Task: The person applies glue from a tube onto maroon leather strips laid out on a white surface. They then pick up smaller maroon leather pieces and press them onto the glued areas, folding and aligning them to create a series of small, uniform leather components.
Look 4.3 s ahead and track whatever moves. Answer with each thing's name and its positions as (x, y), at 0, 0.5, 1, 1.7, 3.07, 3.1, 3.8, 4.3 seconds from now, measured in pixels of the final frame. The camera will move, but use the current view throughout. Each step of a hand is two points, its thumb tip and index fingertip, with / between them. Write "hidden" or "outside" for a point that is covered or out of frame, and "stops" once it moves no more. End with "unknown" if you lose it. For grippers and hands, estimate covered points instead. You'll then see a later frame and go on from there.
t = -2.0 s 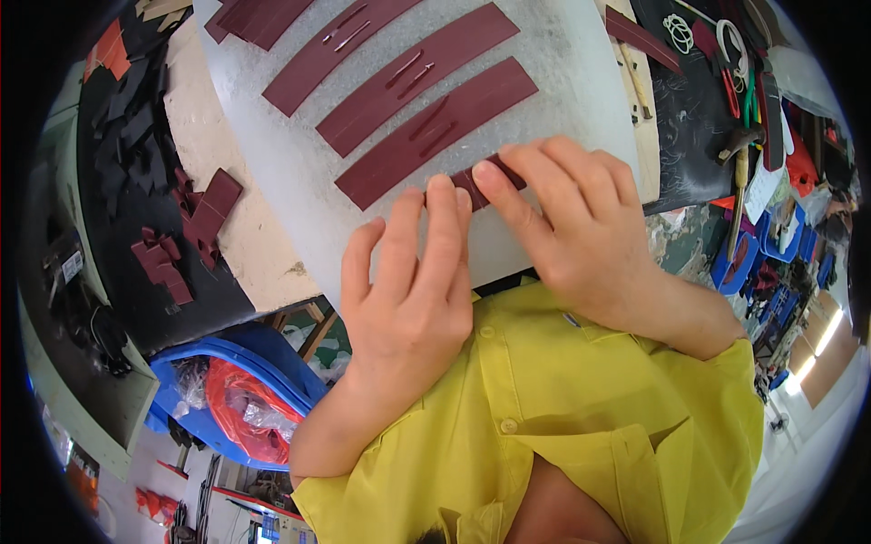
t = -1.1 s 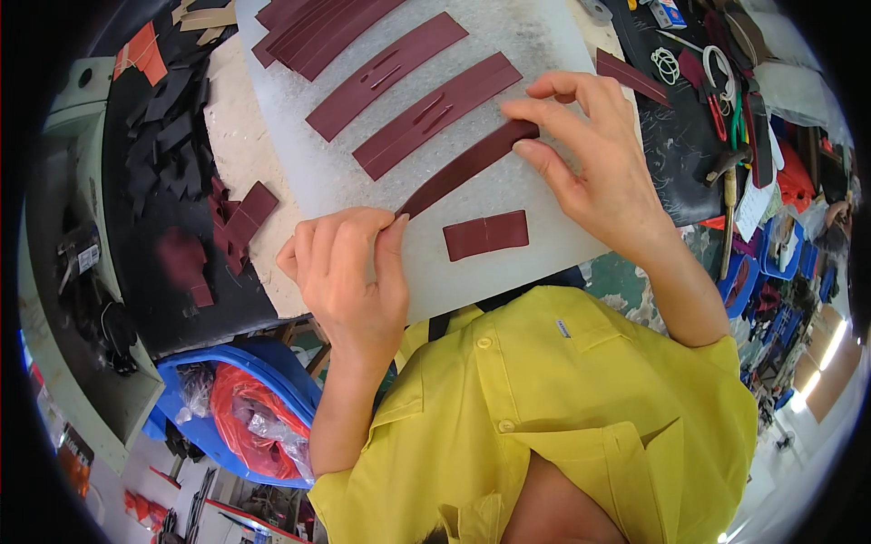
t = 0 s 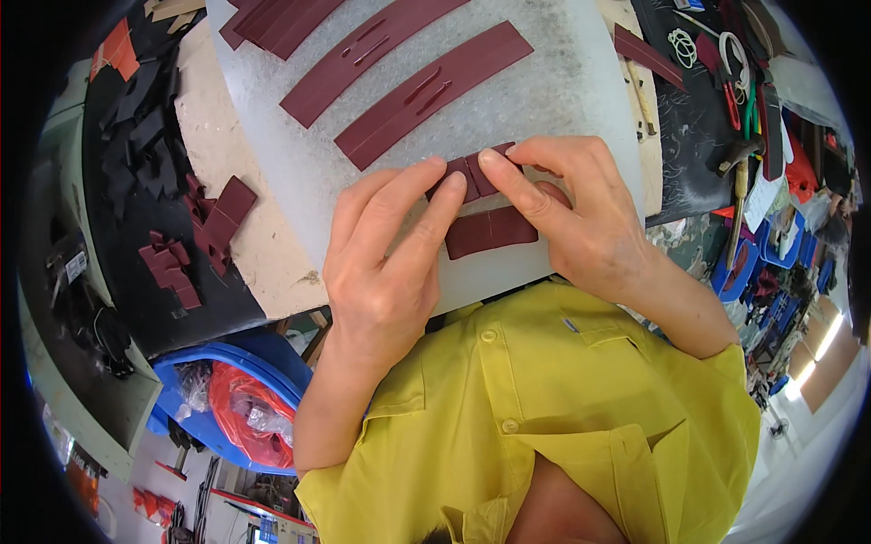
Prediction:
maroon leather strip: (431, 91) (431, 91) (432, 93) (450, 103) (431, 103) stops
maroon leather strip: (367, 46) (367, 46) (367, 46) (367, 46) (367, 46) (367, 46) (395, 52) (401, 58)
left hand: (426, 225)/(454, 179) (442, 220)/(447, 182) (367, 152)/(351, 122) (415, 151)/(426, 107) (354, 133)/(360, 88) (336, 127)/(330, 84) (375, 91)/(366, 54) (376, 109)/(380, 59)
right hand: (542, 200)/(481, 161) (523, 215)/(485, 167) (518, 61)/(503, 30) (525, 131)/(472, 81) (484, 42)/(459, 25) (473, 25)/(448, 8) (474, 57)/(417, 22) (493, 81)/(401, 41)

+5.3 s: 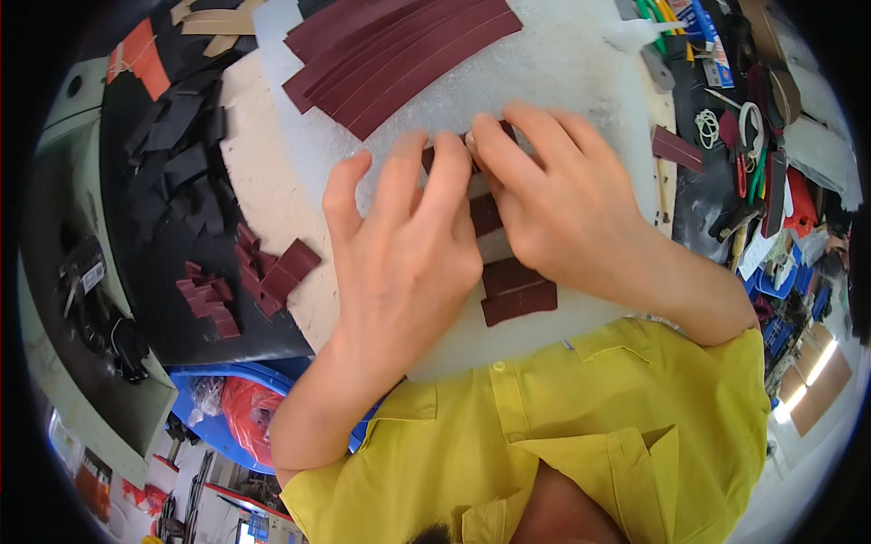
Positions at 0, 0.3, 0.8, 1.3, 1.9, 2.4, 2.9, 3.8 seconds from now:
maroon leather strip: hidden hidden hidden (480, 224) (515, 261) (515, 261) (556, 217) (529, 282)
maroon leather strip: hidden hidden hidden (476, 173) (482, 202) (499, 197) (513, 181) (509, 212)
maroon leather strip: hidden hidden hidden (475, 159) (464, 156) (476, 180) stops
maroon leather strip: hidden hidden hidden (404, 47) (404, 47) (402, 72) (441, 124) (441, 124)
left hand: (434, 194)/(452, 154) (428, 166)/(448, 125) (206, 290)/(190, 280) (379, 233)/(371, 199) (517, 303)/(455, 233) (538, 309)/(480, 221) (541, 316)/(514, 215) (537, 333)/(521, 245)
right hand: (514, 179)/(478, 136) (535, 259)/(532, 142) (279, 289)/(219, 237) (492, 306)/(504, 205) (514, 205)/(513, 159) (451, 146)/(441, 85) (537, 312)/(538, 256) (617, 132)/(651, 78)

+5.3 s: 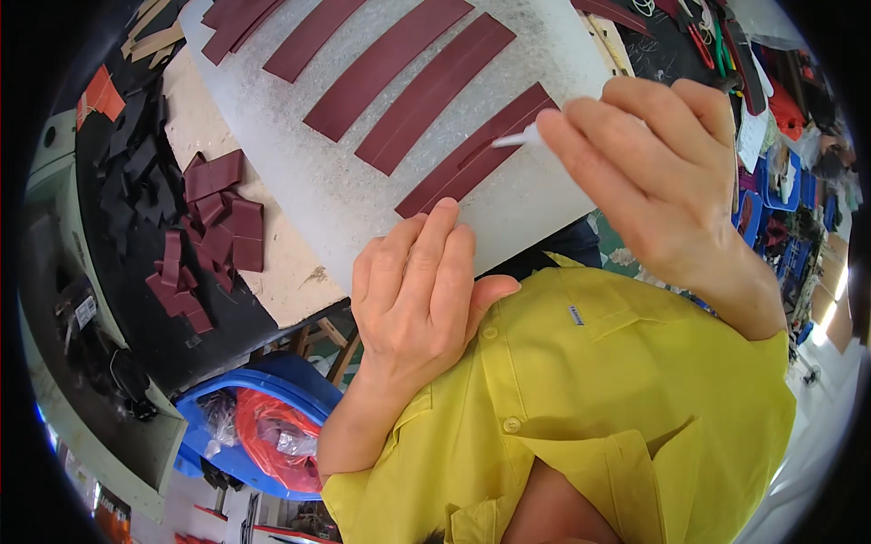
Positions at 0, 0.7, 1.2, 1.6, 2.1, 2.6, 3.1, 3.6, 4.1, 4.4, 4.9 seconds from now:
maroon leather strip: (476, 152) (476, 152) (476, 152) (476, 152) (476, 152) (476, 152) (476, 152) (499, 149) (506, 168) (500, 173) (497, 172)
small white glue bottle: (536, 135) (498, 62) (435, 35) (407, 35) outside outside hidden hidden hidden hidden hidden
right hand: (587, 195)/(546, 133) (559, 99)/(516, 43) (510, 52)/(462, 14) (481, 44)/(431, 11) outside outside outside (564, 127)/(559, 109) (553, 191)/(527, 152) (557, 193)/(504, 163) (560, 191)/(502, 160)

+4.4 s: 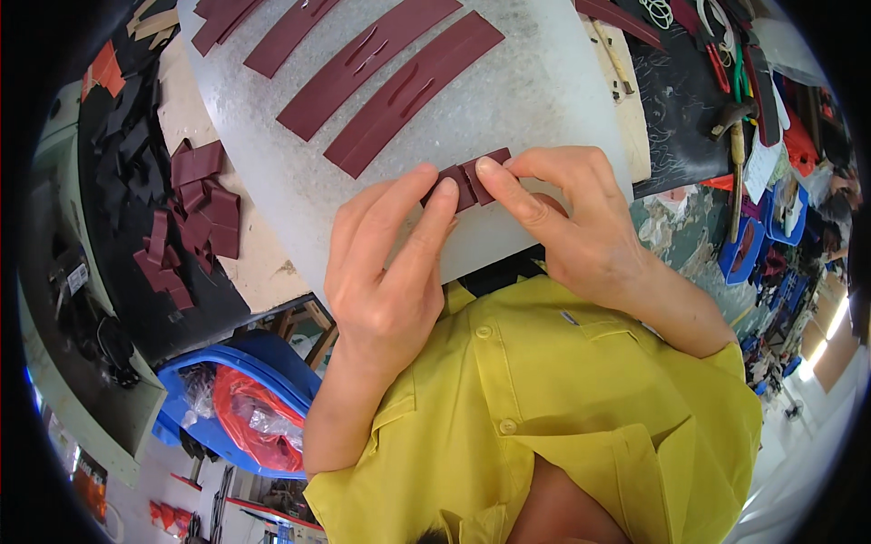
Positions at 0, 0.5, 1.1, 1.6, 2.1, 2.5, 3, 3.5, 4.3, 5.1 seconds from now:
maroon leather strip: (411, 91) (411, 91) (412, 88) (429, 127) (441, 124) (440, 127) (442, 129) (429, 132) stops
maroon leather strip: (363, 56) (363, 56) (363, 56) (363, 56) (363, 56) (363, 56) (363, 56) (366, 65) (378, 60) (385, 64)
left hand: (434, 223)/(447, 183) (435, 222)/(443, 181) (355, 172)/(346, 144) (373, 169)/(349, 157) (417, 178)/(419, 130) (421, 170)/(427, 126) (419, 185)/(413, 141) (312, 136)/(299, 114) (356, 117)/(357, 70) (358, 120)/(361, 73)
right hand: (537, 206)/(476, 172) (540, 203)/(477, 169) (502, 57)/(470, 14) (507, 89)/(494, 66) (518, 145)/(465, 103) (521, 154)/(442, 113) (499, 174)/(449, 124) (445, 37)/(418, 4) (471, 87)/(403, 42) (475, 91)/(402, 52)

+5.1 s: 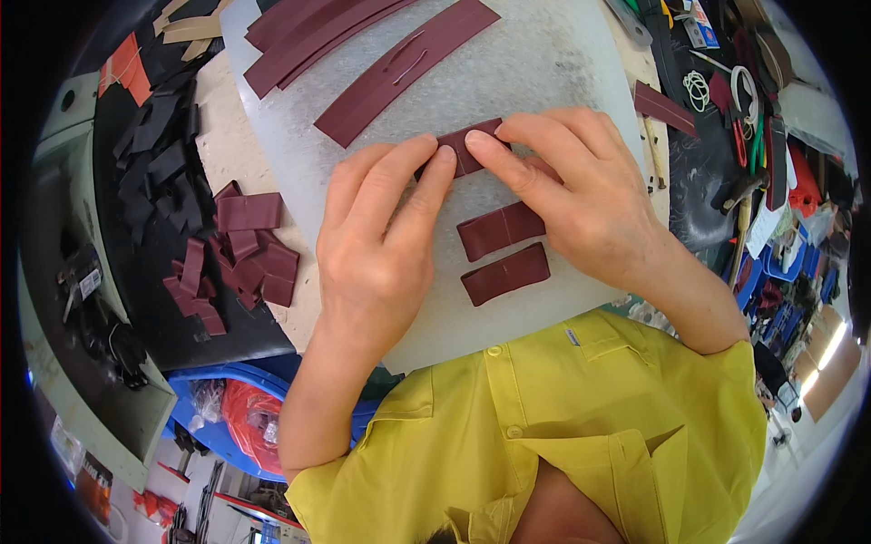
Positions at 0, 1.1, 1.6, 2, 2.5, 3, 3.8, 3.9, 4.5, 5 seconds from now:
maroon leather strip: (404, 68) (387, 93) (397, 83) (428, 82) (426, 80) (430, 83) (427, 72) (429, 70) hidden hidden
left hand: (427, 197)/(438, 155) (332, 123)/(318, 118) (366, 112)/(360, 91) (401, 123)/(406, 79) (407, 120)/(411, 77) (362, 155)/(402, 93) (369, 98)/(394, 52) (387, 96)/(391, 61) (237, 293)/(210, 285) (307, 236)/(304, 203)
right hand: (535, 181)/(479, 141) (442, 83)/(448, 78) (468, 96)/(435, 64) (511, 115)/(447, 64) (499, 116)/(446, 66) (503, 118)/(447, 67) (507, 120)/(469, 59) (524, 267)/(510, 146) (235, 220)/(172, 149) (513, 180)/(483, 134)

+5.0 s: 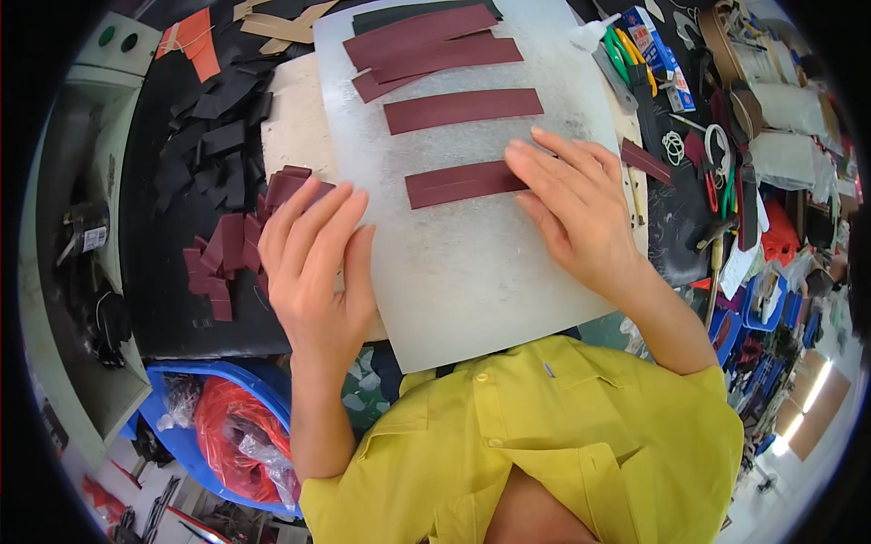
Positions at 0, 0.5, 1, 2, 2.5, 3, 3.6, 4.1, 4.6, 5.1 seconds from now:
maroon leather strip: (470, 182) (515, 259) stops
maroon leather strip: (463, 107) (488, 156) (485, 216) stops
maroon leather strip: hidden hidden (454, 132) (463, 169) stops
small white glue bottle: (588, 35) (588, 35) (588, 35) (599, 33) (609, 115) (638, 183) (586, 255) (529, 264) (554, 256) (524, 223)
left hand: (351, 228)/(360, 195) (488, 240)/(462, 167) (429, 163)/(398, 97) (500, 303)/(448, 201) (533, 365)/(528, 277) (524, 373)/(508, 282) (501, 378)/(474, 316) (498, 364)/(475, 301) (499, 359)/(475, 302) (488, 332)/(453, 259)
right hand: (525, 210)/(508, 168) (543, 191)/(531, 165) (497, 198)/(476, 155) (571, 43)/(572, 20) (606, 113)/(602, 79) (615, 194)/(619, 154) (600, 267)/(599, 239) (566, 293)/(551, 256) (587, 297)/(574, 252) (561, 261)/(548, 216)

